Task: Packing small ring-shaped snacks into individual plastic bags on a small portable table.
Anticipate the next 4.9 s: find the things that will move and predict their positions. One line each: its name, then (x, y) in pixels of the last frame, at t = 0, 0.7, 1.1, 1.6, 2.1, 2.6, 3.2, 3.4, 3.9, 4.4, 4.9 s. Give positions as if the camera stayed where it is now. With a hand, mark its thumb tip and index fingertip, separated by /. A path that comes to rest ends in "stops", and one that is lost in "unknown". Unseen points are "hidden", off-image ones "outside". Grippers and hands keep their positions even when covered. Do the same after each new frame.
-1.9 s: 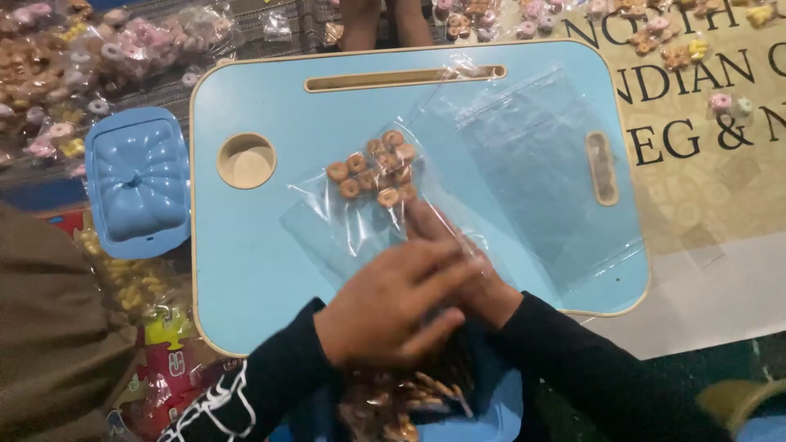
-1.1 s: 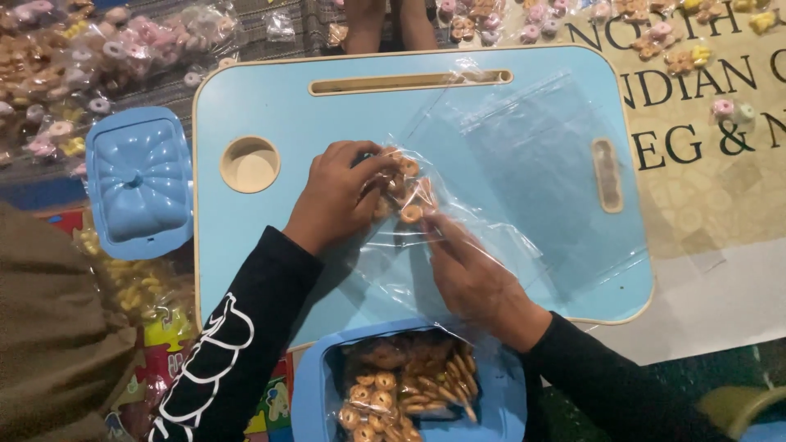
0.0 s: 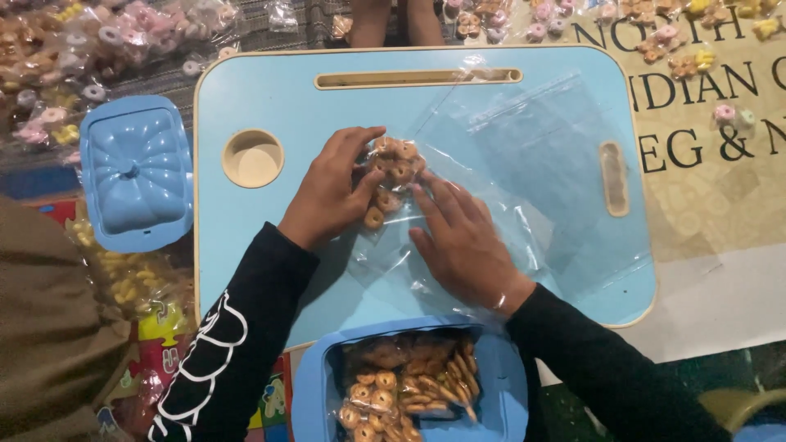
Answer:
clear plastic bag with ring snacks: (442, 223) (443, 221) (441, 218) (418, 209) (423, 208) (424, 208) (411, 214) stops
small packet of brown ring snacks: (399, 162) (395, 156) (362, 154) (362, 154) (362, 154) (362, 154) (362, 154) hidden hidden hidden hidden
small packet of brown ring snacks: hidden hidden hidden hidden hidden (481, 343) (436, 197) (410, 158) (406, 149) (405, 156) (399, 140)
left hand: (381, 171)/(383, 125) (376, 169)/(383, 133) (365, 171)/(363, 132) (339, 163)/(337, 124) (350, 160)/(333, 118) (352, 153)/(336, 114) (403, 197)/(416, 156) (395, 174)/(387, 122) (385, 161)/(388, 144) (356, 146)/(362, 105) (384, 165)/(381, 117)
right hand: (412, 227)/(412, 183) (403, 223)/(412, 169) (421, 242)/(411, 194) (523, 308)/(504, 275) (414, 409)/(430, 393) (501, 321)/(483, 307) (453, 217)/(446, 176) (433, 170)/(428, 147) (437, 153)/(429, 135) (437, 159)/(434, 131) (410, 176)/(412, 128)

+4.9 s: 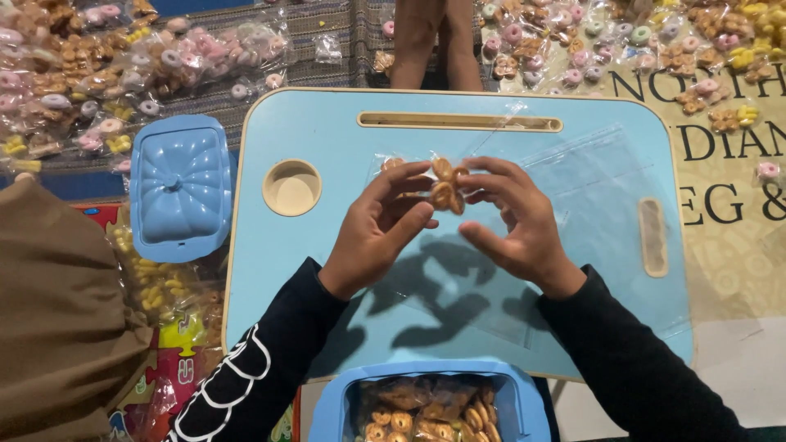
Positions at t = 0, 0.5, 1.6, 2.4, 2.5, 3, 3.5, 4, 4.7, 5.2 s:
small packet of brown ring snacks: (446, 185) (469, 183) (452, 227) (444, 211) (441, 211) (444, 203) hidden hidden hidden hidden
small packet of brown ring snacks: hidden hidden hidden hidden hidden hidden hidden hidden (438, 305) (447, 203)
left hand: (431, 209)/(430, 162) (433, 212)/(426, 164) (436, 227)/(437, 182) (428, 211)/(430, 195) (428, 211)/(433, 203) (417, 201)/(419, 154) (412, 199)/(425, 187) (418, 203)/(426, 188) (410, 197)/(423, 184) (434, 209)/(430, 180)
right hand: (455, 220)/(459, 174) (474, 195)/(473, 185) (478, 202)/(454, 184) (466, 211)/(473, 161) (468, 207)/(466, 172) (464, 213)/(472, 154) outside/(430, 432) (412, 407)/(399, 382) (450, 325)/(441, 286) (457, 206)/(459, 178)

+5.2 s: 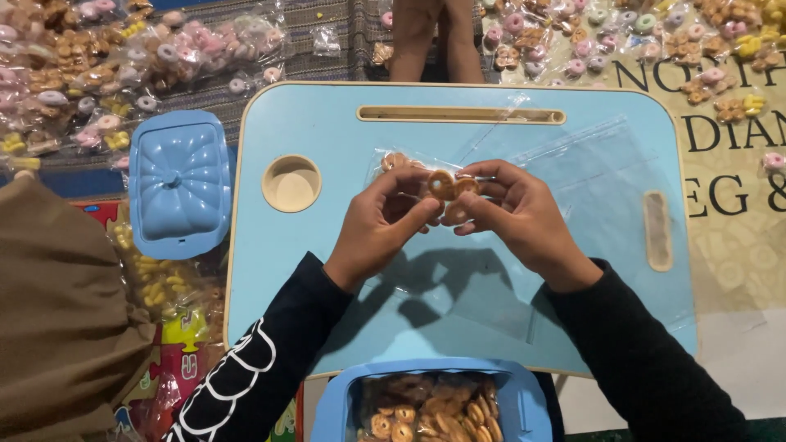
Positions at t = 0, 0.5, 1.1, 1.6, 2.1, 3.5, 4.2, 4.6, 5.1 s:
clear plastic bag with ring snacks: (452, 248) (452, 248) (452, 248) (452, 248) (452, 248) (452, 248) (456, 250) (450, 221) (441, 220)
small packet of brown ring snacks: (448, 198) (444, 202) (450, 186) (443, 193) (449, 185) (440, 193) (630, 126) (742, 276) (556, 330)
left hand: (435, 204)/(431, 175) (439, 210)/(432, 184) (426, 191)/(431, 171) (438, 205)/(429, 161) (434, 201)/(428, 166) (440, 196)/(440, 185) (435, 215)/(412, 173) (498, 261)/(470, 194) (469, 293)/(488, 262)
right hand: (458, 201)/(461, 173) (458, 199)/(454, 183) (466, 200)/(470, 148) (463, 196)/(455, 173) (470, 196)/(460, 172) (471, 196)/(457, 169) (661, 146)/(647, 129) (770, 302)/(752, 284) (583, 338)/(567, 321)

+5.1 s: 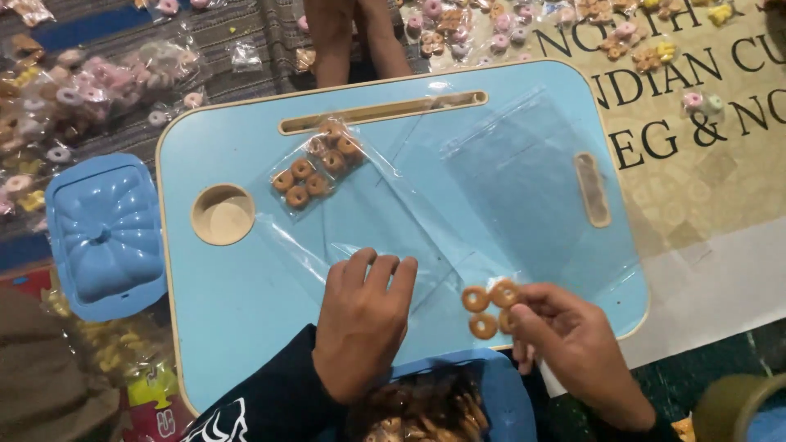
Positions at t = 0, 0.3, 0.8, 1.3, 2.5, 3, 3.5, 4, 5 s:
clear plastic bag with ring snacks: (359, 223) (362, 220) (358, 217) (365, 224) (384, 238) (388, 238) stops
small packet of brown ring snacks: (494, 309) (438, 305) (388, 247) (366, 222) (344, 217) (335, 212) (323, 211) (316, 212) (316, 211)
left hand: (399, 292)/(410, 258) (412, 286)/(406, 277) (396, 285)/(411, 239) (400, 293)/(415, 246) (293, 182)/(280, 145) (293, 194)/(297, 169) (290, 192)/(290, 169) (286, 190)/(288, 175) (292, 194)/(288, 177)
right hand: (518, 313)/(503, 299) (457, 322)/(464, 293) (416, 311)/(400, 258) (403, 289)/(370, 244) (375, 264)/(340, 232) (358, 252)/(329, 227) (350, 245)/(326, 224) (342, 259)/(315, 238) (355, 259)/(333, 232)

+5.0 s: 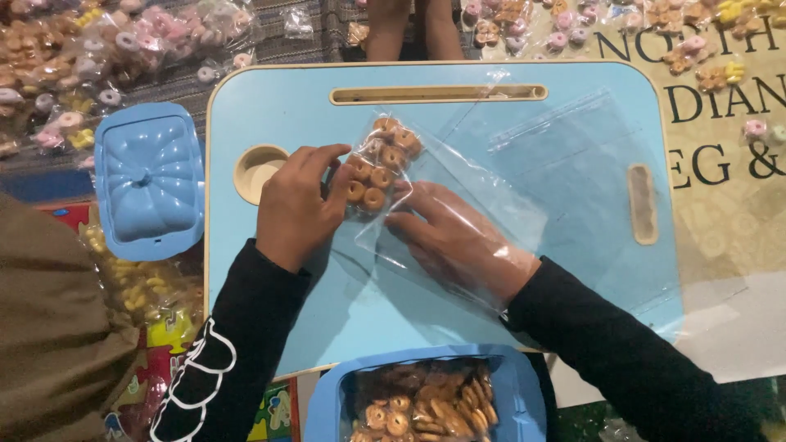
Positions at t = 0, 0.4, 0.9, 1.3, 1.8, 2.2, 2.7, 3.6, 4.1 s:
clear plastic bag with ring snacks: (436, 227) (430, 229) (432, 227) (424, 232) (407, 229) (382, 236) (384, 240) (379, 247) (379, 247)
small packet of brown ring snacks: (367, 185) (366, 185) (365, 181) (338, 175) stops
left hand: (347, 165)/(345, 148) (330, 166)/(333, 143) (356, 174)/(347, 151) (354, 177)/(346, 152) (342, 174)/(342, 144) (322, 160)/(317, 137) (323, 154)/(316, 141) (400, 133)/(391, 85) (384, 133)/(379, 88)
right hand: (399, 239)/(381, 209) (402, 250)/(377, 226) (411, 239)/(376, 214) (461, 266)/(434, 241) (431, 438)/(413, 410) (421, 424)/(428, 401) outside/(477, 432) (432, 142)/(439, 81) (428, 145)/(430, 95)

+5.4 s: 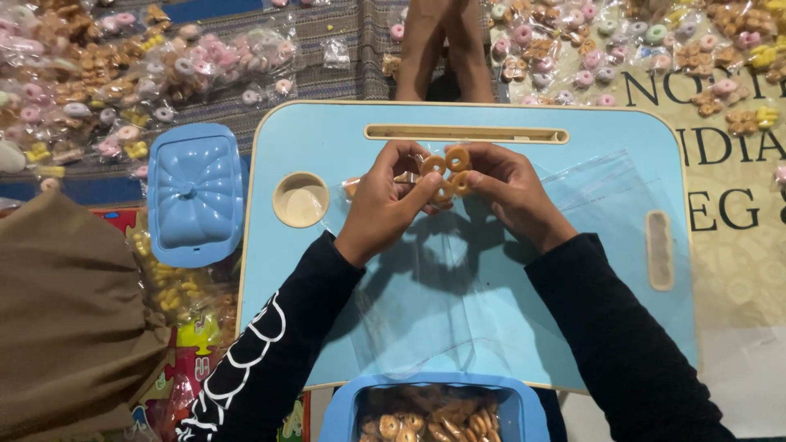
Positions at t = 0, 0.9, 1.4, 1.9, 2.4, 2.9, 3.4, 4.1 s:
small packet of brown ring snacks: (447, 173) (449, 170) (452, 167) (460, 162) (499, 168) (756, 232) (700, 297) (724, 310)
left hand: (436, 177)/(431, 147) (437, 173)/(426, 152) (439, 174)/(425, 145) (427, 159)/(415, 128) (265, 211)/(253, 191) (262, 294)/(242, 293) (258, 299)/(250, 298) (256, 367)/(234, 355)
right hand: (474, 173)/(460, 155) (467, 184)/(454, 162) (465, 181)/(457, 166) (470, 174)/(468, 164) (510, 196)/(519, 162) (757, 253)/(761, 242) (703, 305)/(708, 319) (734, 324)/(731, 325)

